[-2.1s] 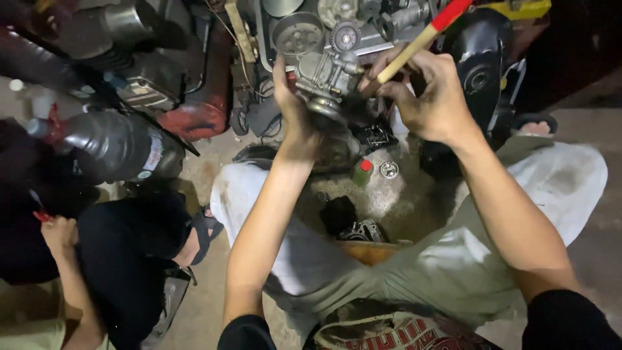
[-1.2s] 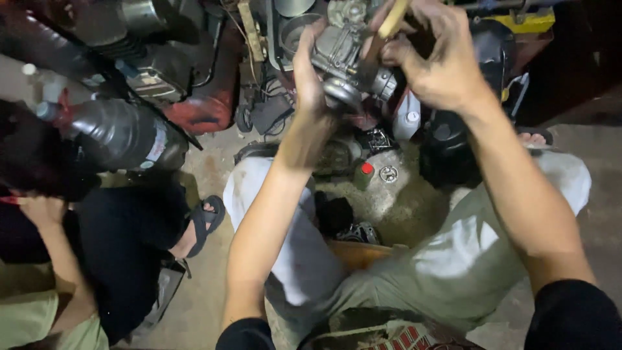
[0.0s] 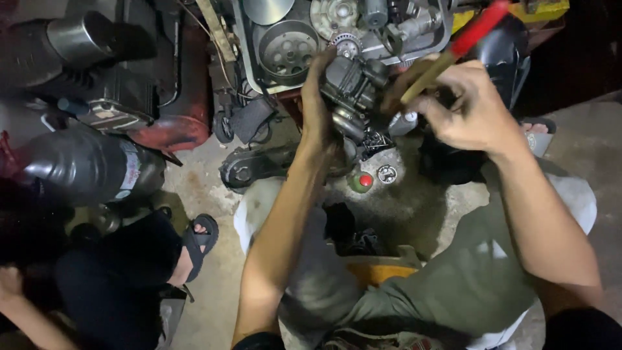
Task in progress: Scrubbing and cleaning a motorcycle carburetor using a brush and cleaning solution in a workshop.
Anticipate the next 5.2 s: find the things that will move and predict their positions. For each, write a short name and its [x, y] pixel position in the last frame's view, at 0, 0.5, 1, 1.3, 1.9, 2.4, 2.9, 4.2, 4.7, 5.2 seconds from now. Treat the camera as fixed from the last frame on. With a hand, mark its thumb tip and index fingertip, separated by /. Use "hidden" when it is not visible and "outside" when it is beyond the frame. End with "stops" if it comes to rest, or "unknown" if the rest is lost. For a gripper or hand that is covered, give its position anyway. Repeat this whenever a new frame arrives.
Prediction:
grey metal carburetor: [352, 92] [356, 101] [359, 105] [361, 112] [375, 118] [365, 120] [373, 115] [374, 122] [365, 113] [352, 103]
wooden brush with red-tipped handle: [437, 68] [474, 73] [444, 86] [457, 74] [480, 78] [446, 94] [487, 64] [478, 84] [477, 90] [462, 123]
left hand: [322, 61]/[339, 52] [322, 66]/[341, 58] [326, 69]/[350, 68] [332, 78]/[354, 61] [342, 77]/[364, 66] [334, 82]/[353, 63] [318, 84]/[319, 59] [317, 74]/[368, 86] [304, 73]/[346, 70] [293, 71]/[339, 66]
right hand: [412, 103]/[403, 100] [417, 91]/[408, 81] [415, 121]/[408, 117] [408, 107]/[403, 101] [415, 91]/[417, 86] [400, 106]/[394, 101] [417, 84]/[417, 71] [416, 112]/[415, 102] [423, 119]/[414, 124] [421, 120]/[409, 113]

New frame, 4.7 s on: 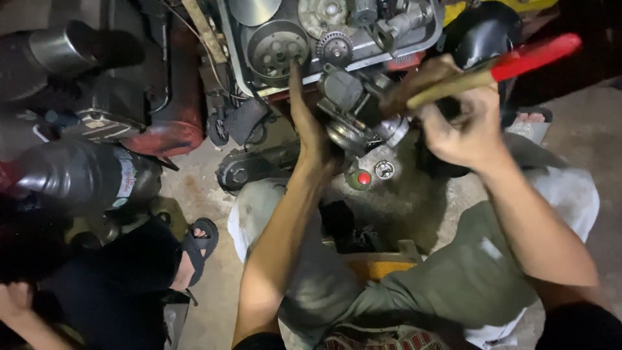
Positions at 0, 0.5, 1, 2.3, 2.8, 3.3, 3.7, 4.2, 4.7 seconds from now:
grey metal carburetor: [356, 110] [342, 99] [336, 98] [338, 99] [346, 101] [346, 99] [347, 96] [350, 97] [332, 91]
wooden brush with red-tipped handle: [466, 83] [452, 116] [446, 107] [450, 107] [499, 66] [482, 93] [466, 133] [441, 173] [431, 156]
left hand: [292, 72]/[336, 66] [281, 70]/[328, 63] [272, 72]/[310, 66] [274, 76]/[317, 71] [275, 75]/[314, 78] [280, 73]/[313, 59] [283, 74]/[307, 52] [292, 71]/[322, 67] [266, 78]/[298, 64]
right hand: [414, 114]/[404, 119] [411, 115]/[399, 108] [416, 126]/[399, 125] [420, 122]/[401, 118] [429, 90]/[426, 84] [415, 95]/[405, 100] [394, 118]/[399, 114] [380, 144]/[375, 143] [395, 152]/[379, 138]

